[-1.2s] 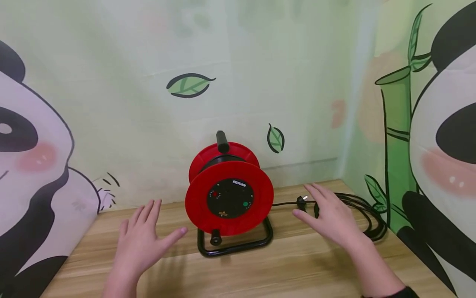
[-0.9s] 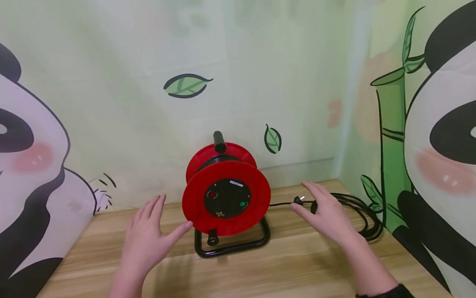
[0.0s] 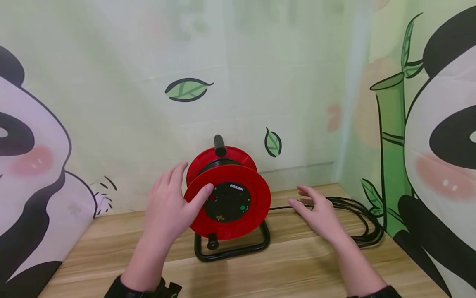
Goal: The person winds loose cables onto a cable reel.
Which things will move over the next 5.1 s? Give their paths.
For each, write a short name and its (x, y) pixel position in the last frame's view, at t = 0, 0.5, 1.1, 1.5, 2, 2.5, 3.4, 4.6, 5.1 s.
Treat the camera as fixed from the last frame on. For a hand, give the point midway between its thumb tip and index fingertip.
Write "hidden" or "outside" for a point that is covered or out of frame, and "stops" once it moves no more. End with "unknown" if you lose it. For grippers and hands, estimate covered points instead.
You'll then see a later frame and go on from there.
red cable reel: (227, 198) (227, 198) (227, 198) (228, 198) (228, 199) (228, 200) (216, 206) (196, 217) (191, 219)
black power cable with plug: (346, 219) (346, 219) (346, 219) (346, 219) (346, 219) (346, 219) (346, 219) (333, 220) (330, 223)
left hand: (200, 173) (216, 154) (225, 147) (226, 150) (227, 162) (224, 163) (210, 163) (187, 167) (181, 168)
right hand: (286, 190) (284, 190) (276, 191) (273, 191) (271, 191) (272, 193) (274, 192) (296, 208) unknown

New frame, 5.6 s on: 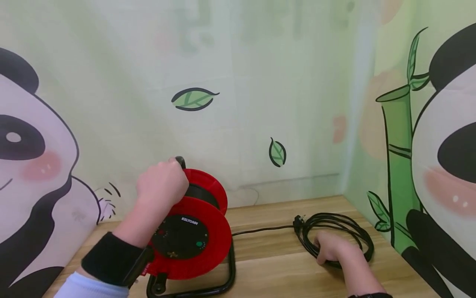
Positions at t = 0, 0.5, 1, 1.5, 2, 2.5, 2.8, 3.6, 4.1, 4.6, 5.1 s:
red cable reel: (187, 231) (178, 235) (174, 236) (166, 238) (156, 240) (152, 240) (148, 240) (145, 242) stops
left hand: (178, 177) (169, 179) (165, 179) (159, 179) (150, 182) (145, 181) (143, 179) (143, 178) (133, 198) (147, 250) (159, 279)
right hand: (306, 246) (304, 253) (304, 255) (310, 251) (320, 248) (325, 248) (328, 248) (327, 248) (304, 226) (268, 214) (239, 218)

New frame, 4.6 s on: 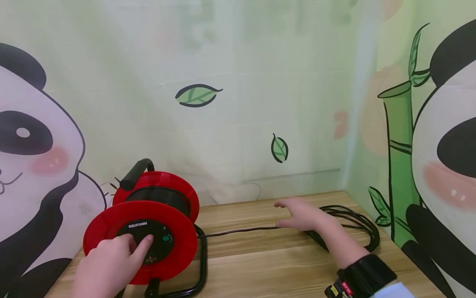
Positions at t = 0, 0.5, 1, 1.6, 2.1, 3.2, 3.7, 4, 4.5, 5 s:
left hand: (153, 242) (164, 270) (163, 279) (164, 277) unknown
right hand: (270, 209) (241, 212) (224, 224) (212, 233) (212, 242) (238, 220) (256, 212) (256, 213) (254, 213) (247, 215)

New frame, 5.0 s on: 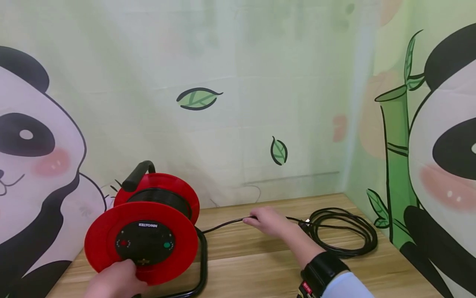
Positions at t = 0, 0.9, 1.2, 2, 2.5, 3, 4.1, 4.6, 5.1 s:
black power cable with plug: (338, 232) (327, 234) (327, 235) (316, 236) (311, 235) stops
left hand: (150, 277) (128, 271) (129, 274) (115, 259) (114, 254) stops
right hand: (247, 217) (228, 217) (229, 216) (215, 223) (211, 225) (220, 221) (267, 205) (267, 207) (260, 210)

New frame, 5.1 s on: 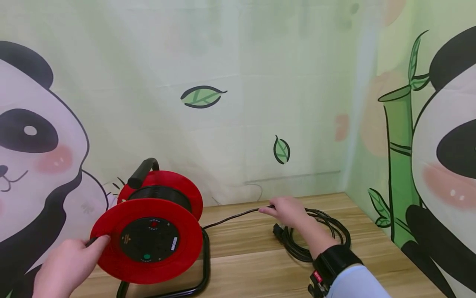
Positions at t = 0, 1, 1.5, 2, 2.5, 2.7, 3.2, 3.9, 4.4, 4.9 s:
black power cable with plug: (313, 233) (302, 236) (292, 239) (284, 240) (283, 241) (283, 240) (283, 241) (280, 242) stops
left hand: (114, 239) (121, 219) (150, 208) (164, 210) (164, 211) (164, 211) (164, 212) (163, 212) (163, 212) (174, 213)
right hand: (263, 208) (246, 209) (232, 213) (224, 215) (223, 216) (224, 216) (232, 214) (262, 207) (265, 205) (260, 207)

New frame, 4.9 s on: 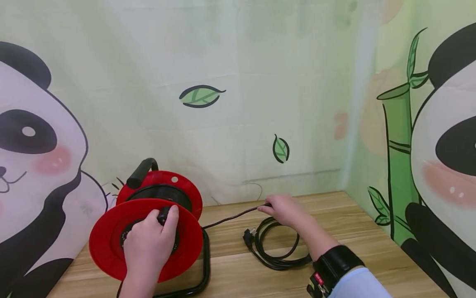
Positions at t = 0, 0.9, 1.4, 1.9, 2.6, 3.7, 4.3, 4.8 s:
black power cable with plug: (279, 241) (275, 242) (269, 243) (268, 243) (266, 245) (270, 240) stops
left hand: (173, 213) (197, 241) (195, 254) (195, 254) (195, 256) (194, 256) (195, 258) (195, 260)
right hand: (259, 206) (235, 212) (221, 218) (222, 219) (238, 212) (271, 202) (271, 203) (268, 205)

